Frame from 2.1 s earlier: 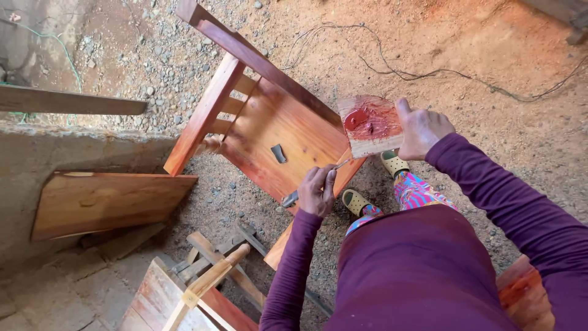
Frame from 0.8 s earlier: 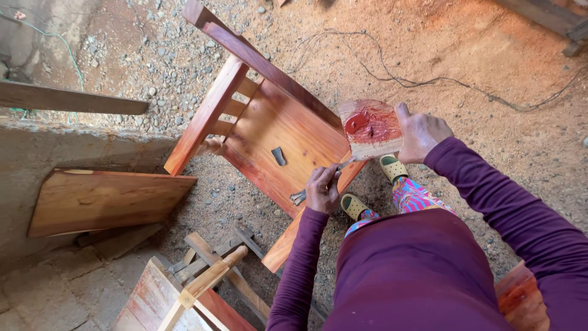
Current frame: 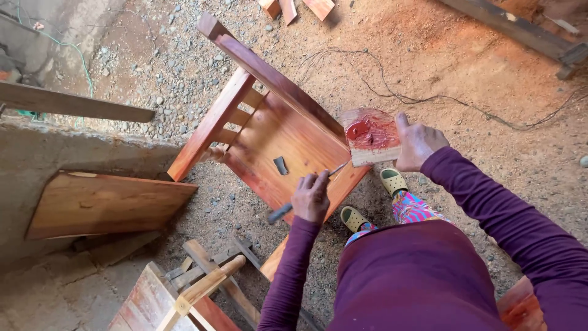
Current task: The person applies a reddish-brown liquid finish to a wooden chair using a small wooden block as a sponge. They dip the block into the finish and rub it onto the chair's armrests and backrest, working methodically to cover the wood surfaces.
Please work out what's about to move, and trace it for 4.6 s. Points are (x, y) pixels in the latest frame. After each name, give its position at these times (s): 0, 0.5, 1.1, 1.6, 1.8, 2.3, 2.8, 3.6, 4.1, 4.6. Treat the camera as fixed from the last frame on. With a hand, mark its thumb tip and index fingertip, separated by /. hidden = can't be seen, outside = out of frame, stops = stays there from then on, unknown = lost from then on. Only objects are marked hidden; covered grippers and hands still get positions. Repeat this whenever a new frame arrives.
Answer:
wooden block with red paste: (372, 137) (370, 136) (369, 137) (370, 138) (370, 138) (377, 133) (409, 120) outside outside outside
black-handled chisel: (307, 194) (291, 155) (301, 145) (309, 145) (310, 145) (274, 230) (273, 266) (394, 105) (369, 53) (259, 14)
left hand: (326, 181)/(327, 172) (323, 153)/(320, 151) (332, 144)/(327, 144) (338, 149)/(332, 150) (339, 150)/(333, 152) (295, 211)/(296, 210) (258, 248)/(266, 245) (396, 103)/(375, 91) (360, 46)/(341, 42) (252, 8)/(249, 7)
right hand: (397, 160)/(405, 118) (397, 161)/(405, 123) (400, 158)/(404, 124) (398, 159)/(404, 124) (398, 158)/(405, 125) (401, 158)/(410, 119) (416, 161)/(437, 124) (480, 3)/outside outside outside

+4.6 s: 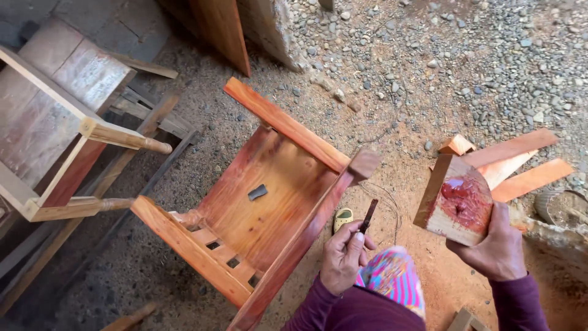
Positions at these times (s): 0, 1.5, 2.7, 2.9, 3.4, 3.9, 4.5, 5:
wooden block with red paste: (456, 200) (395, 32) (236, 88) (236, 87) (236, 91) stops
black-handled chisel: (354, 243) (387, 117) (297, 110) (288, 108) (279, 103) (274, 106) stops
left hand: (359, 237)/(366, 226) (384, 112)/(370, 111) (293, 108)/(286, 109) (284, 106)/(280, 107) (275, 100)/(269, 104) (273, 103)/(261, 102) stops
right hand: (446, 238)/(480, 209) (419, 40)/(407, 14) (256, 82)/(232, 71) (256, 80)/(231, 74) (257, 83)/(230, 78) (256, 83)/(227, 71) (256, 88)/(228, 74) (256, 88)/(229, 75)

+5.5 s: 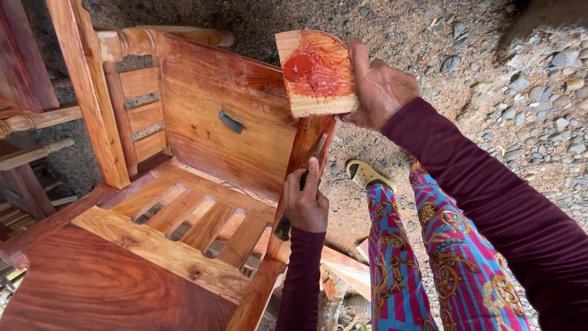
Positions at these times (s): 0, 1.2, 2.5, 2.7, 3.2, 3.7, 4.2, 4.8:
black-handled chisel: (301, 187) (298, 195) (296, 191) (295, 193) (291, 195) (290, 192) (285, 200) (238, 161)
left hand: (312, 186)/(312, 157) (311, 195)/(311, 158) (309, 196)/(311, 159) (311, 197)/(310, 160) (311, 198)/(306, 159) (321, 182)/(309, 155) (310, 198)/(305, 161) (261, 134)/(259, 108)

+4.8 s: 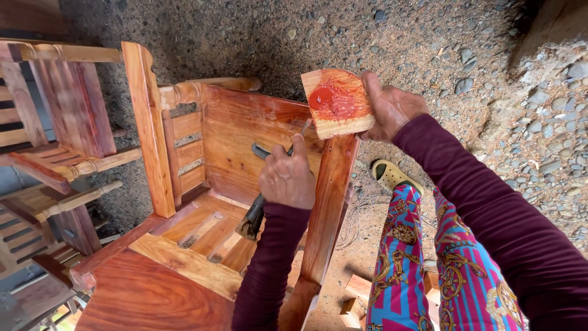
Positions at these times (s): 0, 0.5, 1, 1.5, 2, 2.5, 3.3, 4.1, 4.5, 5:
black-handled chisel: (277, 178) (280, 178) (277, 175) (297, 203) (304, 200) (304, 198) (309, 202) (304, 198) stops
left hand: (295, 155)/(292, 134) (303, 156)/(296, 135) (301, 152)/(297, 143) (311, 193)/(314, 169) (319, 197)/(318, 169) (319, 193)/(319, 166) (322, 203)/(321, 168) (317, 197)/(317, 167) (318, 195)/(318, 165) (324, 204)/(319, 166)

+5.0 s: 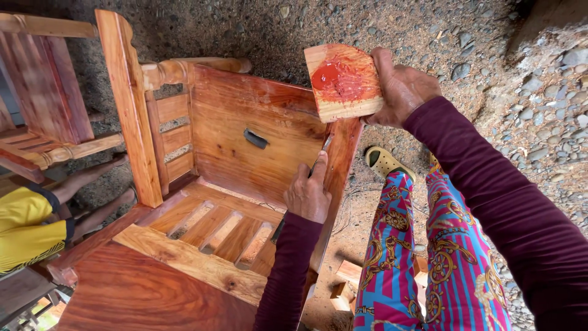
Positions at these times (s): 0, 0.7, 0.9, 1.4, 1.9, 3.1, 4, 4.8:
wooden block with red paste: (344, 82) (344, 83) (344, 85) (487, 132) (472, 193) (458, 190) (462, 192) (466, 180)
black-handled chisel: (306, 187) (285, 182) (269, 163) (283, 103) (310, 74) (326, 60) (283, 179) (317, 198)
left hand: (327, 193)/(322, 152) (302, 180)/(308, 149) (291, 158)/(300, 144) (310, 119)/(308, 120) (331, 104)/(327, 104) (334, 88)/(326, 94) (297, 164)/(306, 139) (330, 193)/(325, 163)
right hand: (364, 122)/(376, 60) (366, 122)/(380, 59) (367, 122)/(379, 60) (482, 142)/(489, 123) (458, 226)/(502, 198) (453, 217)/(480, 189) (455, 227)/(489, 198) (508, 170)/(476, 170)

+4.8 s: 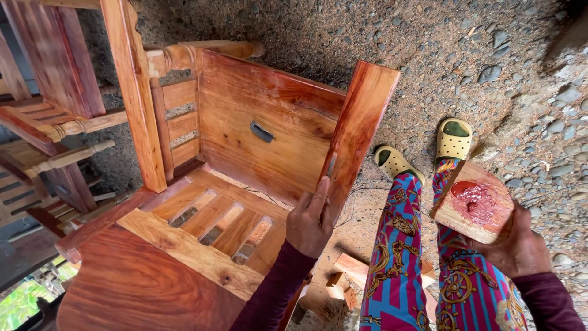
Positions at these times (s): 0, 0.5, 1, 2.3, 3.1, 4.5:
wooden block with red paste: (473, 202) (477, 199) (476, 198) (473, 195) (466, 194) (339, 78)
black-handled chisel: (311, 210) (309, 205) (308, 202) (309, 201) (312, 199) (311, 251)
left hand: (326, 204)/(323, 174) (325, 201)/(322, 170) (319, 198)/(319, 168) (322, 199)/(324, 168) (322, 204)/(325, 167) (317, 241)/(311, 220)
right hand: (521, 200)/(486, 192) (523, 198)/(487, 193) (476, 236)/(503, 198) (521, 191)/(484, 188) (511, 190)/(477, 187) (365, 116)/(362, 53)

